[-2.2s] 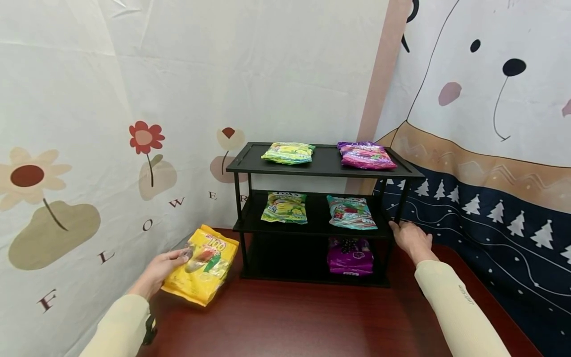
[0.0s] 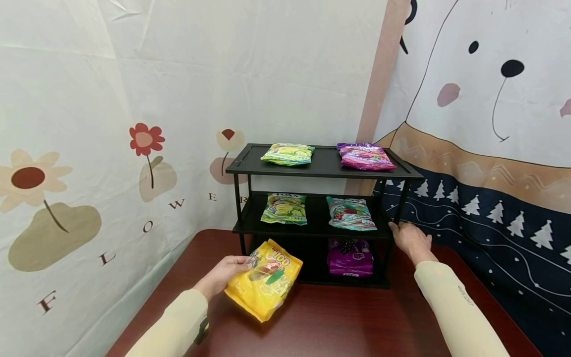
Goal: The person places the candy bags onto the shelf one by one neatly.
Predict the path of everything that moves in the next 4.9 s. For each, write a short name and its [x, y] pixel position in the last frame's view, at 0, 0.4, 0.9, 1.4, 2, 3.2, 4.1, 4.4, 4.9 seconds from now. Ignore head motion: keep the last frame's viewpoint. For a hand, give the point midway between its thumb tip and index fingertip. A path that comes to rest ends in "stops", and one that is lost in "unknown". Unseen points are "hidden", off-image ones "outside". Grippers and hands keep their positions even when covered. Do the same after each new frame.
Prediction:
yellow mango candy bag: [265, 280] [270, 272] [276, 266] [275, 270] [276, 271] [276, 271] [278, 266] [279, 263] [280, 258]
left hand: [245, 265] [248, 259] [250, 259] [244, 261] [253, 260] [273, 293] [270, 285] [271, 280] [272, 274]

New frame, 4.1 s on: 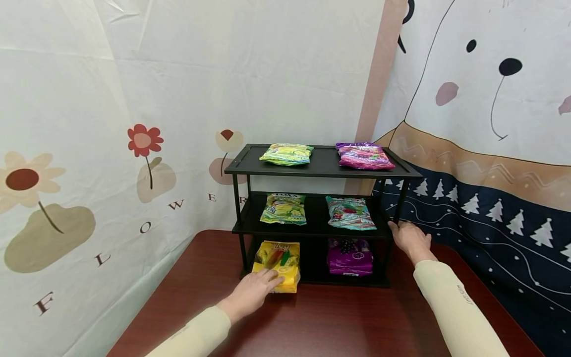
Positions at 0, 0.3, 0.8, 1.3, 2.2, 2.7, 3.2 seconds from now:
yellow mango candy bag: [277, 266] [278, 263] [280, 259] [279, 258] [279, 257] [279, 255] [280, 251]

